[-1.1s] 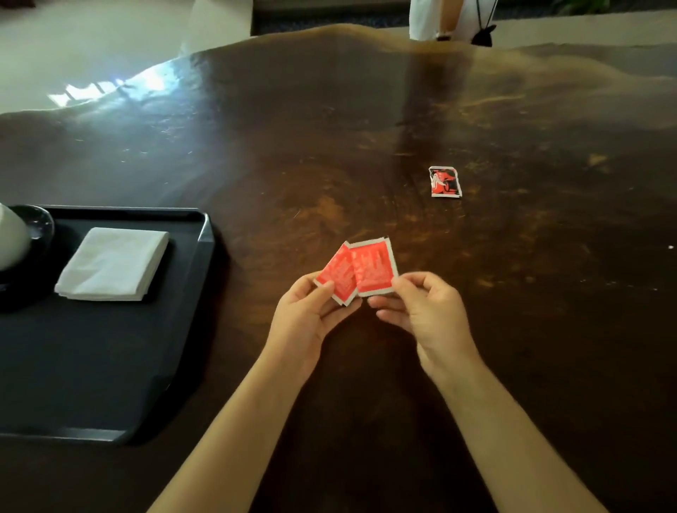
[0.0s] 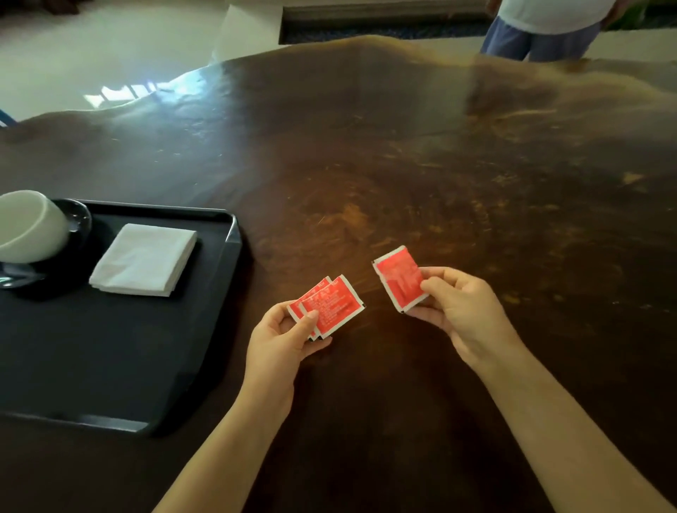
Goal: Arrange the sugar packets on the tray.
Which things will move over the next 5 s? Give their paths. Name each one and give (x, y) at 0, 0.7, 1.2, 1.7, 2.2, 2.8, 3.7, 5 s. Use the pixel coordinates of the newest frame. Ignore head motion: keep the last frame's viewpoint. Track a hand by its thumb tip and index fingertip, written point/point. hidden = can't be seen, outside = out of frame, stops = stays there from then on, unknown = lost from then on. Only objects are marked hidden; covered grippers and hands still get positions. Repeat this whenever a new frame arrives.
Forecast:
red and black sugar packet: (311, 304) (189, 363) outside outside outside outside (34, 359) (21, 360)
red and black sugar packet: (334, 306) (210, 366) outside outside outside outside (60, 354) (50, 352)
red and black sugar packet: (401, 278) (210, 371) outside outside outside outside (12, 362) outside
left hand: (314, 309)/(311, 298) (189, 384)/(223, 337) outside outside outside outside (23, 352)/(38, 331) (17, 349)/(25, 327)
right hand: (418, 275)/(411, 268) (264, 328)/(254, 299) outside outside (7, 340)/outside (16, 345)/(16, 315) (87, 339)/(95, 316) (59, 333)/(65, 316)

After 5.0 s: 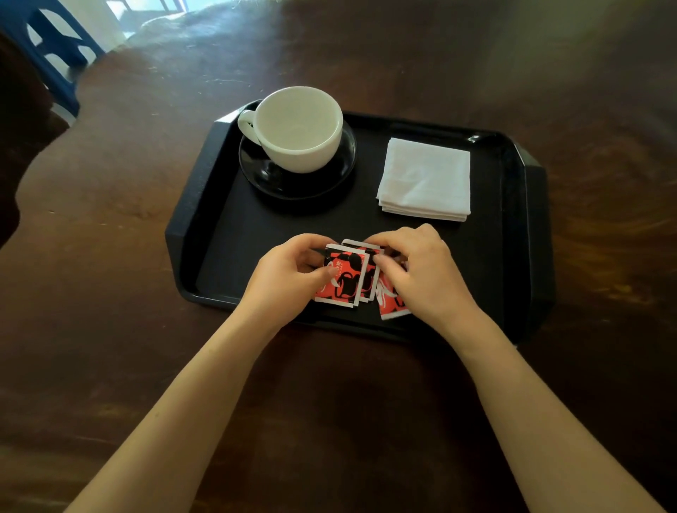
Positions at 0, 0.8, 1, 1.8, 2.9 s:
red and black sugar packet: (341, 276) (310, 266) stops
red and black sugar packet: (366, 271) (350, 271) stops
left hand: (337, 265)/(338, 243) (312, 267)/(312, 230) (317, 274)/(315, 231) (337, 297)/(340, 235) (336, 298)/(337, 227)
right hand: (373, 251)/(365, 234) (365, 248)/(358, 236) (365, 249)/(364, 230) (372, 302)/(380, 244) (360, 297)/(382, 232)

